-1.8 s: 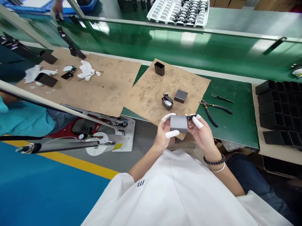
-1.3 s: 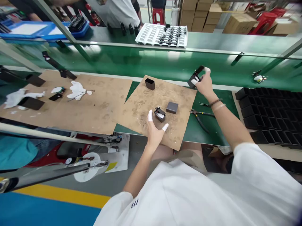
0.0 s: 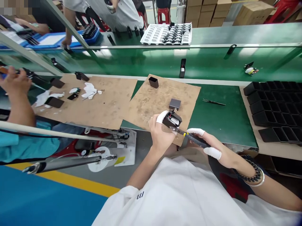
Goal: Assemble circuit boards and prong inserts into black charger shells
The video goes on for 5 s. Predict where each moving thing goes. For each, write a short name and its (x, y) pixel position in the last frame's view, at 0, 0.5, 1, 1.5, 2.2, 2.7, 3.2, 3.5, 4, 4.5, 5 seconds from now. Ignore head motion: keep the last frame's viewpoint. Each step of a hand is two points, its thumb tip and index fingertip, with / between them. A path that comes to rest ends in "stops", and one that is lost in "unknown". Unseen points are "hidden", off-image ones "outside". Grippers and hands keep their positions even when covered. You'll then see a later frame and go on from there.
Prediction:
black charger shell: (172, 121) (172, 124) (172, 133) (156, 174) (170, 149) (132, 144) (93, 139) (146, 122) (162, 126) (154, 121) (164, 140)
green circuit board with prong cap: (174, 121) (175, 123) (175, 131) (163, 168) (175, 147) (205, 110) (220, 90) stops
green circuit board with prong cap: (250, 70) (250, 70) (250, 70) (250, 70) (250, 70) (250, 70) (250, 70) (250, 70) (191, 57) (164, 73) (177, 142)
black and yellow pliers: (190, 136) (193, 136) (190, 139) (183, 172) (187, 155) (206, 129) (219, 112) (223, 122) stops
left hand: (172, 125)/(167, 111) (171, 127)/(170, 114) (164, 136)/(167, 132) (143, 174)/(152, 171) (159, 144)/(163, 144) unknown
right hand: (201, 147)/(188, 133) (205, 146)/(191, 127) (200, 146)/(187, 140) (209, 177)/(193, 178) (208, 162)/(194, 160) unknown

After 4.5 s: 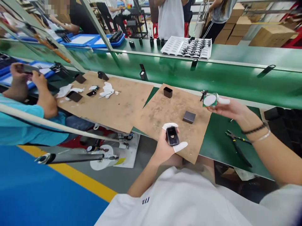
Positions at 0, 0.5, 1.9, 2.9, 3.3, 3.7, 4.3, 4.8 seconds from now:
black charger shell: (172, 136) (187, 160) (195, 174) (194, 181) (193, 175) (187, 158) (190, 147) (187, 142)
green circuit board with prong cap: (210, 100) (209, 174) (209, 180) (202, 177) (200, 176) (200, 179) (204, 168) hidden
left hand: (188, 144)/(176, 128) (209, 180)/(195, 147) (220, 195)/(212, 162) (228, 225)/(213, 166) (222, 204)/(207, 158) (205, 183)/(196, 155) (198, 151)/(191, 138) (188, 149)/(186, 133)
right hand: (214, 95)/(207, 100) (207, 196)/(231, 165) (213, 214)/(257, 198) unknown

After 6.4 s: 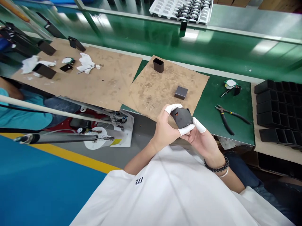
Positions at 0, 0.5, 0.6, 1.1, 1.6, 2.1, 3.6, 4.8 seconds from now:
black charger shell: (182, 118) (185, 119) (186, 119) (187, 123) (185, 125) (189, 108) (192, 104) (181, 111)
left hand: (192, 125)/(182, 108) (185, 126)/(184, 110) (185, 126)/(184, 111) (188, 130)/(185, 118) (187, 132)/(186, 121) (165, 114)/(157, 100) (174, 114)/(168, 98) (172, 110)/(178, 115)
right hand: (191, 118)/(186, 120) (189, 122)/(190, 120) (190, 123)/(190, 121) (192, 127)/(191, 124) (189, 132)/(187, 126) (187, 113)/(185, 109) (186, 109)/(186, 105) (189, 110)/(191, 118)

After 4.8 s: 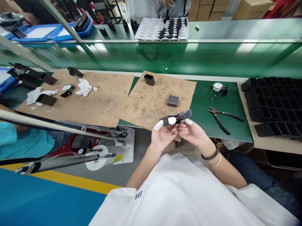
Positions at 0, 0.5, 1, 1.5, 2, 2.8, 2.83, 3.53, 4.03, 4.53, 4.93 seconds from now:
black charger shell: (168, 121) (191, 79) (194, 58) (187, 59) stops
green circuit board with prong cap: (218, 87) (218, 87) (215, 85) (213, 84) (195, 96) (208, 118) (209, 120) (218, 123) (207, 123) (194, 122) (203, 131)
black charger shell: (173, 101) (173, 101) (173, 101) (173, 101) (187, 103) (187, 120) (188, 120) (175, 117) (179, 115) (183, 120) (189, 127)
brown cardboard sheet: (159, 104) (157, 103) (168, 104) (170, 106) stops
left hand: (165, 119)/(171, 123) (171, 132)/(172, 111) (183, 137)/(190, 128) (188, 140)/(193, 129) (185, 114)/(185, 98) (194, 129)/(181, 105) (195, 130)/(182, 105) (184, 122)/(171, 110) (184, 128)/(173, 110) (189, 128)/(187, 110) (194, 133)/(194, 114)
right hand: (181, 117)/(184, 124) (187, 82)/(188, 77) (190, 71)/(195, 60) (210, 88)/(207, 75) (199, 100)/(193, 91) (205, 130)/(207, 109) (204, 133)/(209, 111) (217, 127)/(217, 122) (205, 128)/(209, 123) (192, 129)/(198, 114) (202, 142)/(206, 123)

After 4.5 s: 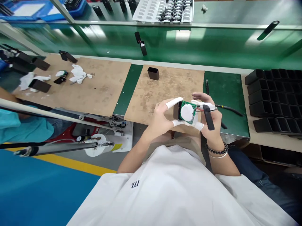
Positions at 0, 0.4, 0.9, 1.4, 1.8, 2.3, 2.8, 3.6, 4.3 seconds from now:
green circuit board with prong cap: (188, 112) (195, 122) (194, 124) (194, 125) (192, 128) (190, 128) (186, 124) (180, 121) (179, 112)
black charger shell: (178, 111) (183, 118) (183, 119) (184, 121) (183, 123) (181, 124) (180, 121) (179, 123) (176, 113)
left hand: (184, 120)/(182, 100) (187, 125)/(188, 104) (190, 128)/(191, 106) (194, 133)/(193, 110) (193, 134)/(192, 111) (187, 132)/(190, 112) (186, 130)/(185, 110) (182, 128)/(181, 110) (176, 118)/(176, 106)
right hand: (186, 120)/(192, 104) (193, 133)/(199, 113) (191, 135)/(197, 115) (191, 143)/(199, 117) (190, 141)/(197, 118) (192, 140)/(194, 120) (184, 131)/(188, 116) (189, 120)/(193, 103) (178, 112)/(176, 111)

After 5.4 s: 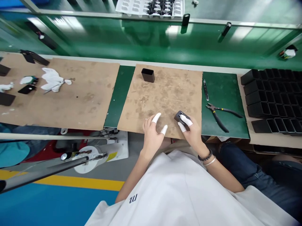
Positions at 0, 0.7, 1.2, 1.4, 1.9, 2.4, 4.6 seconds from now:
black charger shell: (181, 117) (181, 118) (194, 115) (192, 124) (195, 132) (178, 120) (177, 52)
left hand: (164, 125)/(162, 114) (181, 120)/(184, 110) (187, 129)/(180, 108) (197, 132)/(187, 112) (197, 140)/(185, 117) (181, 127)/(170, 111) (176, 132)/(185, 120)
right hand: (181, 122)/(179, 116) (182, 121)/(181, 116) (192, 115)/(195, 111) (196, 117)/(185, 118) (202, 115)/(199, 119) (182, 117)/(177, 116) unknown

